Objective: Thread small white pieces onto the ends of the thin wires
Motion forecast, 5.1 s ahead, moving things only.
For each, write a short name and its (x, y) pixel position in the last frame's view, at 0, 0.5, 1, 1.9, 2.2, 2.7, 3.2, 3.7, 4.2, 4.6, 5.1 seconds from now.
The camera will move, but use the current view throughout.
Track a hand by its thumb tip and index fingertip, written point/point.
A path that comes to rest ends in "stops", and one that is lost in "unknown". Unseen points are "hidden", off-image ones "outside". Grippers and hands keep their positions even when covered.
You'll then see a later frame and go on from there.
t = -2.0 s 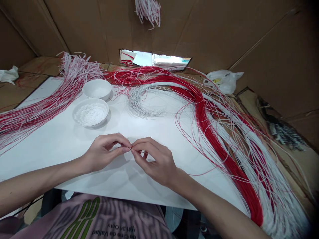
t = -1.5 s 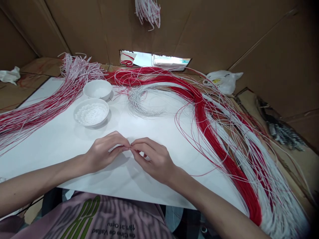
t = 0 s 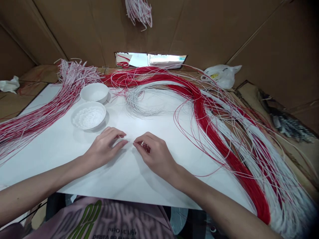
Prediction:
red and white wire pair with white end pieces: (133, 141) (132, 141) (131, 143) (129, 147) (129, 147) (129, 148) (129, 148) (130, 146) (131, 145) (133, 138) (133, 139)
left hand: (125, 142)/(126, 137) (123, 138)/(127, 138) (127, 143)/(127, 141) (127, 147)/(128, 146) (128, 149)/(128, 146) (127, 150)/(127, 147) (128, 150)/(128, 147) (126, 147)/(128, 146) (126, 145)/(129, 145) (126, 139)/(130, 136) (129, 142)/(128, 140)
right hand: (136, 144)/(134, 145) (137, 142)/(136, 144) (136, 147)/(134, 148) (135, 151)/(132, 153) (134, 150)/(130, 153) (134, 151)/(130, 154) (133, 150)/(129, 153) (134, 147)/(131, 149) (134, 147)/(132, 146) (139, 140)/(135, 142) (139, 142)/(137, 143)

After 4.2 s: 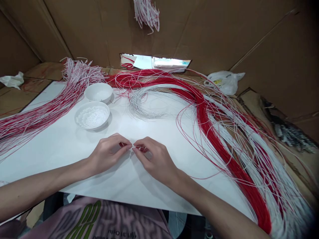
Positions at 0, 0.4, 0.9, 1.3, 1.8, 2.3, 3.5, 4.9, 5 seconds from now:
red and white wire pair with white end pieces: (134, 147) (136, 140) (136, 141) (136, 146) (135, 147) (133, 149) (133, 151) (134, 141) (133, 141)
left hand: (129, 146)/(131, 147) (128, 140)/(132, 137) (132, 143)/(131, 141) (130, 146)/(130, 144) (130, 147)/(131, 146) (131, 151)/(131, 147) (131, 151)/(131, 148) (123, 137)/(124, 137) (123, 136)/(124, 136)
right hand: (137, 149)/(134, 148) (142, 142)/(138, 144) (142, 144)/(140, 145) (141, 150)/(138, 151) (141, 153)/(138, 155) (140, 153)/(134, 155) (138, 154)/(134, 156) (143, 146)/(138, 143) (142, 147)/(136, 146)

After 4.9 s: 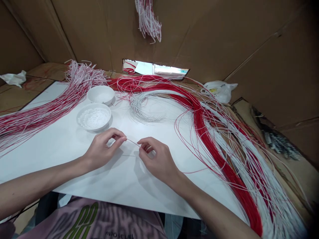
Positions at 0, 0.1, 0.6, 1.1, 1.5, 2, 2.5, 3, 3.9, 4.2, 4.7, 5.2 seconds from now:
left hand: (124, 138)/(124, 139) (123, 138)/(124, 138) (128, 147)/(133, 142) (129, 148)/(132, 146) (127, 140)/(126, 140) (128, 140)/(127, 139) (125, 141)/(127, 140) (127, 144)/(130, 140) (125, 144)/(128, 143) (129, 146)/(133, 143) (129, 147)/(133, 144) (126, 147)/(129, 148)
right hand: (142, 149)/(138, 145) (142, 149)/(136, 148) (136, 150)/(132, 148) (134, 153)/(128, 149) (142, 150)/(140, 144) (147, 139)/(144, 140) (149, 138)/(144, 138) (147, 140)/(142, 141) (144, 142)/(141, 143) (142, 144)/(138, 145) (140, 145)/(137, 147) (140, 146)/(137, 148)

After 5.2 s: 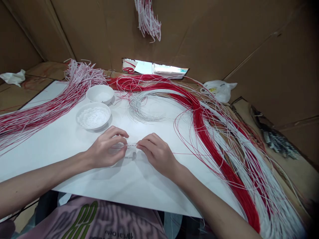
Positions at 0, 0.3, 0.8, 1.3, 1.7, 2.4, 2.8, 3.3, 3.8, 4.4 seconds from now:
left hand: (125, 146)/(128, 147) (129, 148)/(134, 145) (130, 150)/(135, 148) (130, 152)/(136, 148) (129, 150)/(134, 149) (127, 145)/(130, 144) (131, 149)/(134, 145) (130, 150)/(135, 150) (129, 149)/(133, 149) (129, 147)/(132, 147)

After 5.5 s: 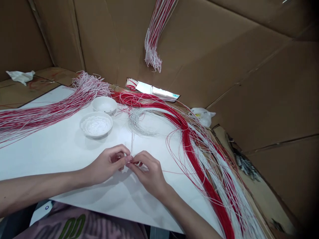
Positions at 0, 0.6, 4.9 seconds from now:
left hand: (131, 156)/(129, 160) (135, 164)/(129, 169) (24, 112)/(19, 112)
right hand: (130, 163)/(132, 165) (130, 166)/(134, 162) (169, 105)/(167, 105)

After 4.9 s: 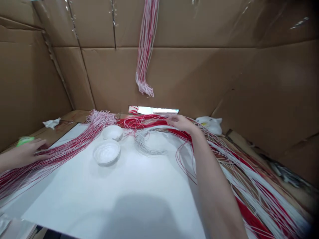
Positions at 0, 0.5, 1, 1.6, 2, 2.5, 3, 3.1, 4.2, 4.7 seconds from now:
bare red and white wire pair: hidden hidden hidden hidden hidden (160, 125) (165, 113) (168, 112) (168, 98) (145, 74)
right hand: (168, 122)/(166, 123) (162, 131)/(163, 128) (167, 133)/(168, 130) (164, 132)/(165, 129) (158, 130)/(159, 127) (161, 123)/(162, 121) (167, 113)/(168, 121) (171, 111)/(172, 118) (189, 115)/(191, 123) (245, 84)/(236, 96)

